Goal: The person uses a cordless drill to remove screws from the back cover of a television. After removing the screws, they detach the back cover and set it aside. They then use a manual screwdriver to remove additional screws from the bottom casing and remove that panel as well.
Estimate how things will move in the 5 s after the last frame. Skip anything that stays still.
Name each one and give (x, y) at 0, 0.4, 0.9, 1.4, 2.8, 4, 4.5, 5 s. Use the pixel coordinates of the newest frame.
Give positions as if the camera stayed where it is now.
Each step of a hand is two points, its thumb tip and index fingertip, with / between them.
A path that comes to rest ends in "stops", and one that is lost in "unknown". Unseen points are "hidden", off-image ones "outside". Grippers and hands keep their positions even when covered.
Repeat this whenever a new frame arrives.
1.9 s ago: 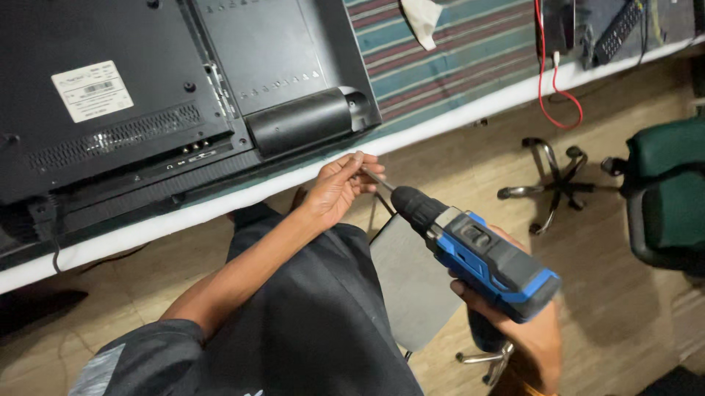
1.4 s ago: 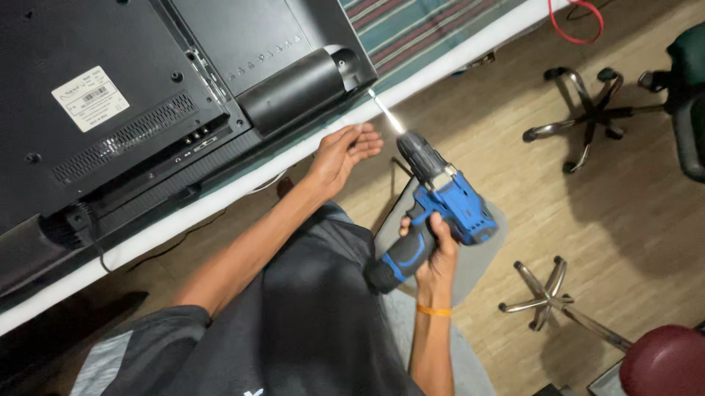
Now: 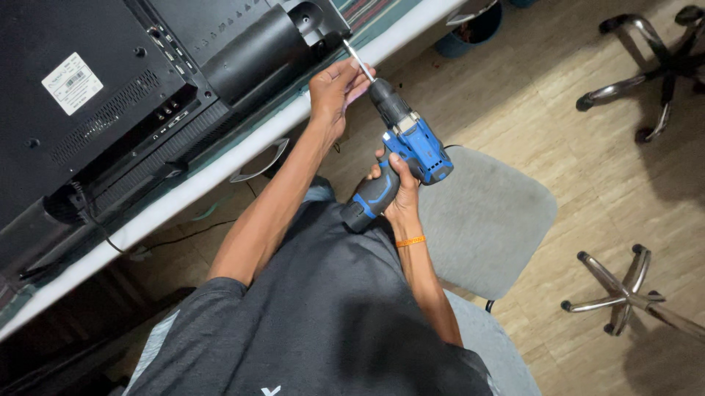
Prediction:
blue and black cordless drill: (410, 152) (409, 153) (425, 166) (447, 174) (355, 238) (334, 205) (345, 200) (351, 205)
left hand: (355, 62)/(361, 62) (352, 59)/(361, 61) (331, 44)/(353, 49) (351, 70)/(362, 65) outside (278, 114)/(284, 113) (277, 115)/(286, 113) (257, 104)/(281, 105)
right hand: (393, 156)/(391, 145) (393, 156)/(390, 145) (408, 172)/(409, 147) (426, 181)/(424, 156) (342, 248)/(334, 223) (317, 213)/(318, 192) (328, 206)/(328, 200) (336, 212)/(337, 202)

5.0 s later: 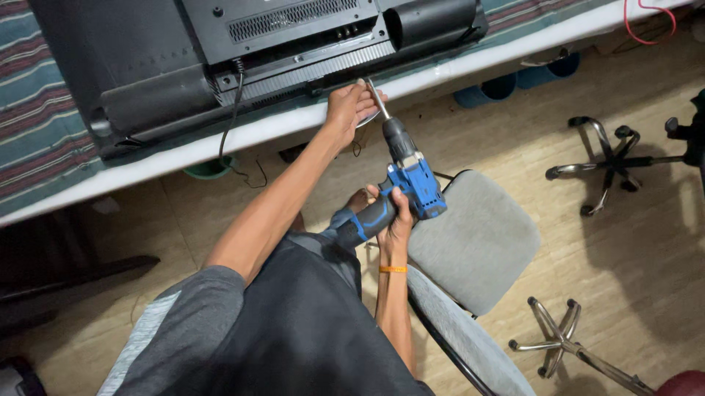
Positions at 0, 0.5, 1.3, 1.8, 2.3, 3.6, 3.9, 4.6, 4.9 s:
blue and black cordless drill: (410, 187) (383, 203) (324, 212) (324, 213) (322, 202) (266, 228) (243, 232) (234, 238) (234, 240)
left hand: (364, 72)/(378, 81) (328, 107)/(340, 112) (283, 113)/(297, 113) (280, 110)/(298, 114) (274, 101)/(292, 104) (181, 146)/(194, 141) (163, 146)/(175, 142) (159, 149)/(171, 145) (162, 148)/(177, 147)
right hand: (397, 189)/(393, 183) (361, 209)/(362, 196) (334, 208)/(313, 184) (331, 209)/(312, 182) (336, 200)/(311, 176) (273, 227)/(232, 217) (255, 233)/(205, 214) (238, 239)/(192, 217) (237, 240)/(192, 217)

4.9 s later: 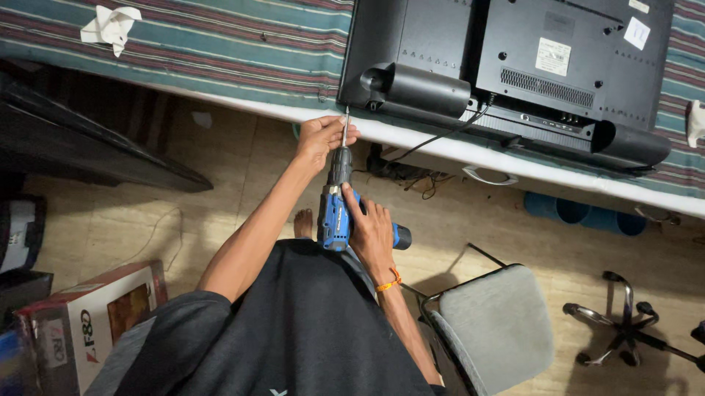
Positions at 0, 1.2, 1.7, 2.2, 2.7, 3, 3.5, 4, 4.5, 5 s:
blue and black cordless drill: (336, 217) (343, 231) (345, 223) (214, 61) (236, 69) stops
bunch of small dark screws: hidden hidden hidden (297, 174) (369, 179) (410, 182) (474, 186) (485, 181) (515, 195) (558, 199)
left hand: (344, 116)/(350, 120) (342, 103)/(352, 114) (328, 125)/(342, 127) (297, 166)/(307, 167) (371, 172)/(376, 170) (435, 183)/(439, 178) (473, 184)/(479, 179) (490, 168)/(499, 177) (522, 187)/(531, 189) (556, 174)/(570, 187)
right hand: (356, 220)/(347, 183) (359, 232)/(348, 206) (361, 221)/(346, 193) (240, 62)/(186, 18) (376, 108)/(383, 87) (518, 162)/(524, 158) (525, 152)/(528, 156) (516, 185)/(517, 182) (625, 173)/(631, 176) (593, 208)/(596, 200)

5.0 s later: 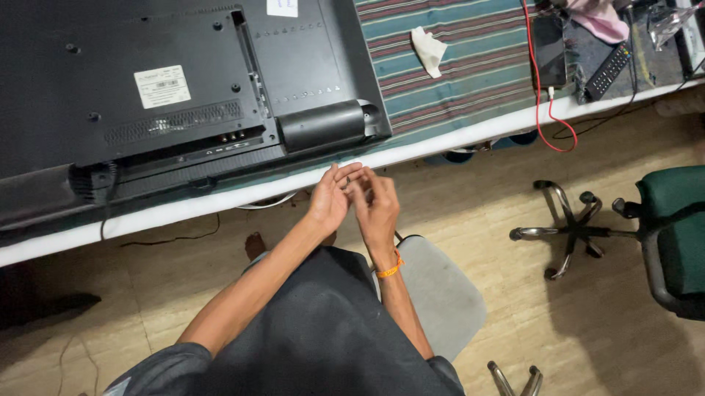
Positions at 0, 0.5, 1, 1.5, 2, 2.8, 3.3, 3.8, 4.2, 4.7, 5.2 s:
dark grey vented TV back cover with white label: (154, 75) (154, 75) (154, 75) (154, 75) (158, 75) (163, 74) (164, 74) (171, 77) (175, 83) (166, 81) (165, 81)
bunch of small dark screws: (345, 185) (381, 186) (420, 130) (460, 72) stops
left hand: (332, 161)/(359, 165) (361, 177)/(389, 146) (292, 175)/(303, 169) (107, 161)/(73, 150) (130, 166)/(97, 146) (110, 106)/(94, 102) (111, 113)/(97, 105) (117, 101)/(98, 91) (115, 71)/(74, 50) (89, 66)/(67, 47) outside
right hand: (363, 186)/(368, 174) (391, 173)/(372, 164) (463, 67)/(466, 67) (305, 91)/(307, 63) (268, 137)/(277, 86) (272, 134)/(278, 91) (280, 135)/(288, 97) (281, 31)/(280, 1) (262, 35)/(251, 10) (261, 35)/(248, 11) (274, 31)/(260, 8)

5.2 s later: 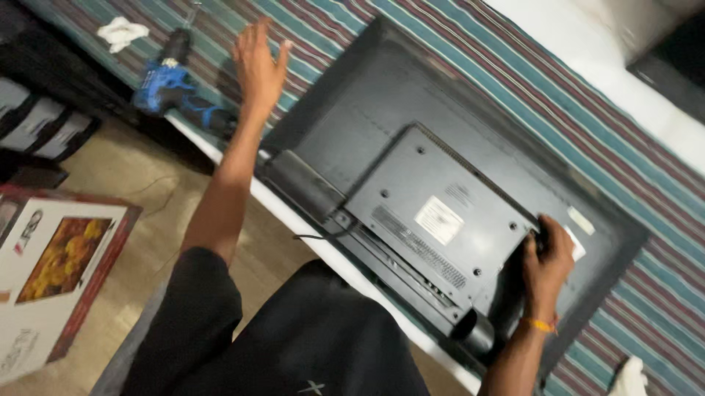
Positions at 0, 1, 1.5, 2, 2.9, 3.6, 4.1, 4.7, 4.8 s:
blue and black cordless drill: (169, 88) (305, 166) (430, 238) outside outside (599, 334) (606, 316) outside outside
right hand: (531, 237)/(541, 219) (492, 275)/(495, 263) (441, 264)/(385, 242) outside outside (589, 373)/(625, 326) (590, 359)/(621, 338) outside outside

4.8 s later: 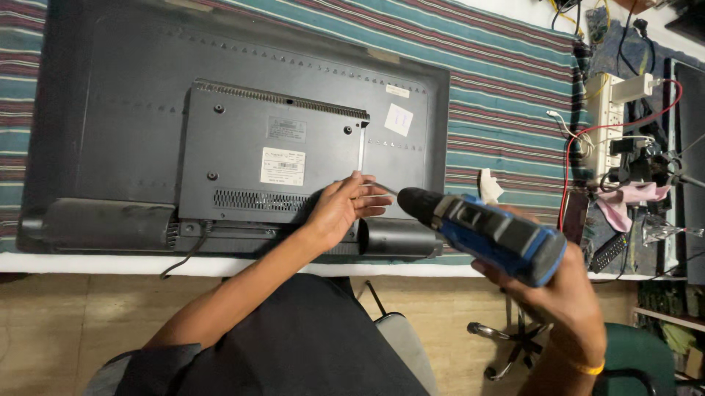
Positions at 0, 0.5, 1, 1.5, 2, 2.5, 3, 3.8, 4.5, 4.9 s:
blue and black cordless drill: (493, 236) (523, 188) (483, 110) (477, 117) stops
left hand: (355, 174)/(373, 182) (346, 185)/(357, 194) (129, 164)/(146, 164) outside (92, 167)/(63, 142) (215, 218)/(188, 177) (210, 219)/(186, 180) (200, 160)/(187, 179) (218, 229)/(183, 160) (218, 217)/(178, 155)
right hand: (486, 269)/(495, 215) (501, 205)/(532, 178) (486, 120)/(493, 89) (424, 150)/(432, 138) (374, 179)/(387, 161) (363, 178)/(368, 167) (364, 181)/(368, 168) (368, 167)/(369, 176) (362, 167)/(365, 179) (362, 168)/(365, 182)

